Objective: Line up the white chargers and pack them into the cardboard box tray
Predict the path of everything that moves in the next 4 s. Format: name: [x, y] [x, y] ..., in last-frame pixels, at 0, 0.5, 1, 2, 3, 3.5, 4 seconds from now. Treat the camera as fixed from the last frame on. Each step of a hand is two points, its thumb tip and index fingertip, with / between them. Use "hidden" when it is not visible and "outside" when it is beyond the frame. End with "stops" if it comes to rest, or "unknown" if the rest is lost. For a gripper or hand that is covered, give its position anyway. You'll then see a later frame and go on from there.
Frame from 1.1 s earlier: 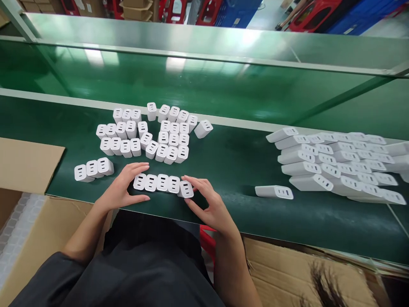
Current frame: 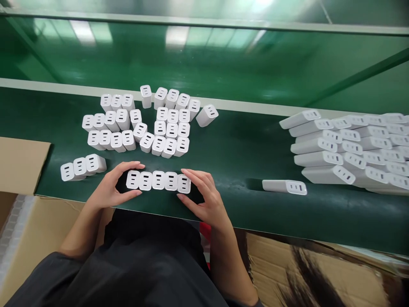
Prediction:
white charger: [133, 180] [132, 180] [132, 180] [130, 180] [140, 182] [144, 182] [144, 182]
bunch of three white chargers: [171, 181] [167, 181] [167, 182] [167, 184] [243, 197] [269, 210] [298, 177]
white charger: [285, 187] [285, 187] [285, 187] [285, 187] [285, 187] [285, 187] [285, 162]
left hand: [140, 191]/[140, 162] [140, 192]/[140, 164] [139, 192]/[140, 165] [134, 187]/[135, 162] [224, 191]/[247, 168] [121, 186]/[124, 169] [122, 188]/[126, 173]
right hand: [180, 192]/[182, 170] [167, 191]/[167, 167] [157, 189]/[156, 166] [156, 187]/[157, 171] [222, 197]/[241, 174] [263, 205]/[273, 191] [281, 172]/[292, 159]

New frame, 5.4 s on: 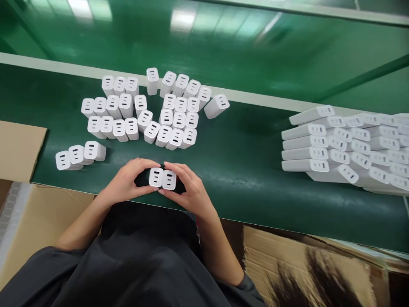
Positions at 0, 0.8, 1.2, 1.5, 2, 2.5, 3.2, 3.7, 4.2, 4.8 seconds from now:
white charger: [156, 177] [157, 177] [156, 177] [153, 178] [150, 179] [159, 180] [162, 180] [163, 180] [161, 181] [111, 169]
white charger: [169, 180] [169, 179] [170, 179] [169, 181] [168, 181] [173, 184] [174, 183] [175, 183] [174, 182] [172, 192]
bunch of three white chargers: [79, 155] [79, 155] [79, 155] [79, 155] [81, 157] [125, 176] [136, 180] [137, 180] [141, 178] [122, 197]
left hand: [156, 185]/[159, 167] [157, 188]/[161, 165] [157, 185]/[162, 165] [156, 184]/[161, 162] [103, 167]/[95, 149] [139, 183]/[139, 165] [156, 189]/[159, 168] [155, 189]/[159, 169] [161, 191]/[161, 167] [85, 161]/[124, 170]
right hand: [161, 189]/[163, 164] [168, 187]/[161, 188] [164, 189]/[153, 185] [161, 188]/[144, 185] [160, 189]/[152, 176] [162, 187]/[156, 172] [164, 190]/[173, 162] [164, 191]/[172, 161] [168, 188]/[172, 163] [163, 200]/[173, 184]

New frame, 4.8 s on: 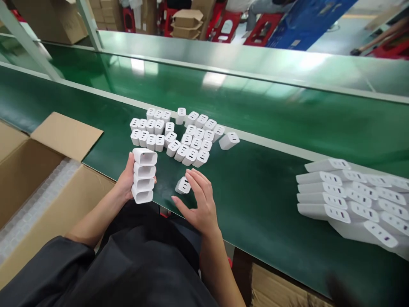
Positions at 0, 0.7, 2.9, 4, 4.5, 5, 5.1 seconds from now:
white charger: [145, 157] [65, 208] hidden hidden hidden hidden hidden
bunch of three white chargers: [143, 184] [84, 226] hidden hidden hidden hidden hidden
left hand: [131, 148]/[150, 164] [47, 224]/[70, 206] [66, 216]/[60, 201] [10, 224]/[3, 223] [11, 221]/[5, 230] [76, 169]/[75, 159] [103, 160]/[103, 149]
right hand: [174, 195]/[185, 173] [82, 227]/[61, 215] [173, 190]/[178, 173] unknown

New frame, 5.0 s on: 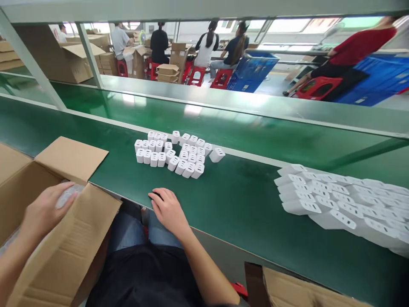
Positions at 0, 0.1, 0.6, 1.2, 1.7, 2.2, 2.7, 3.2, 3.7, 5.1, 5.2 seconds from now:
pair of white chargers: [177, 165] [177, 165] [177, 165] [179, 164] [180, 166] [178, 169] [177, 169] [177, 169] [182, 176] stops
white charger: [189, 170] [189, 170] [189, 170] [189, 170] [192, 170] [190, 175] [189, 176] [193, 173] [201, 177] hidden hidden
white charger: [198, 171] [198, 171] [198, 171] [198, 171] [202, 173] [198, 180] [197, 182] [200, 181] [205, 188] hidden hidden
left hand: [88, 185]/[87, 176] [116, 175]/[116, 165] [174, 167]/[176, 154] [179, 170]/[183, 156] [180, 169]/[183, 157] [178, 172]/[184, 162] [176, 172]/[183, 164] [179, 175]/[185, 166] [189, 187]/[193, 171] [171, 163]/[171, 149] [163, 165]/[164, 149]
right hand: [154, 200]/[148, 196] [155, 202]/[148, 197] [156, 208]/[151, 201] [206, 174]/[204, 162] [202, 176]/[199, 164] [196, 184]/[193, 168] [192, 187]/[190, 168] [195, 181]/[189, 171] [199, 195]/[202, 171] [190, 166]/[188, 158] [179, 160]/[177, 153]

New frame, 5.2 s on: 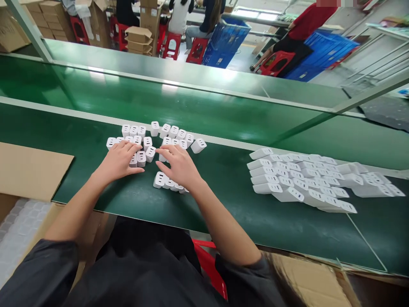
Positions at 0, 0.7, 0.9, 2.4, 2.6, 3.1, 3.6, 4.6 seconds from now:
bunch of four white chargers: [130, 159] [127, 169] [127, 172] [128, 184] [129, 184] [128, 182] [129, 181] [133, 180]
white charger: [150, 153] [149, 176] [151, 181] hidden hidden hidden [154, 181] hidden
left hand: [142, 167]/[141, 148] [135, 180]/[135, 166] [135, 187]/[135, 170] [121, 192]/[119, 173] [121, 192]/[120, 175] [121, 192]/[121, 176] [132, 193]/[132, 171] [163, 189]/[165, 169]
right hand: [159, 161]/[156, 153] [145, 179]/[138, 170] [147, 187]/[141, 175] [128, 191]/[126, 174] [127, 191]/[126, 175] [133, 190]/[127, 167] [144, 184]/[138, 172] [175, 192]/[172, 171]

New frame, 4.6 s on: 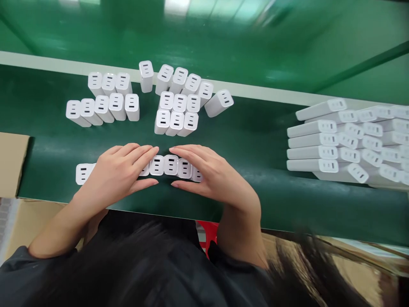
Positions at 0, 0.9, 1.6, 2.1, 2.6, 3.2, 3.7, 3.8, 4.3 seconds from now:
bunch of four white chargers: [99, 172] [99, 172] [99, 172] [99, 172] [99, 172] [106, 170] [110, 171] stops
pair of white chargers: [157, 165] [163, 161] [178, 165] [189, 167] [189, 167] [182, 169] [164, 168] stops
white charger: [185, 168] [186, 168] [241, 174] [320, 176] [320, 163] hidden hidden hidden hidden
white charger: [197, 173] [201, 171] [272, 186] [338, 193] [334, 184] [291, 188] [291, 188] [291, 188] [326, 167]
left hand: [155, 178]/[157, 150] [168, 170]/[175, 150] [248, 187]/[259, 166] [265, 205]/[274, 160] [106, 184]/[111, 148] [109, 181]/[107, 153] [118, 184]/[117, 151] [118, 182]/[117, 150] [111, 182]/[111, 151]
right hand: [172, 181]/[168, 152] [198, 186]/[191, 152] [228, 184]/[271, 146] [315, 174]/[346, 171] [288, 155]/[331, 144] [179, 181]/[176, 159] [173, 175]/[173, 147] [209, 155]/[213, 130] [272, 155]/[265, 140]

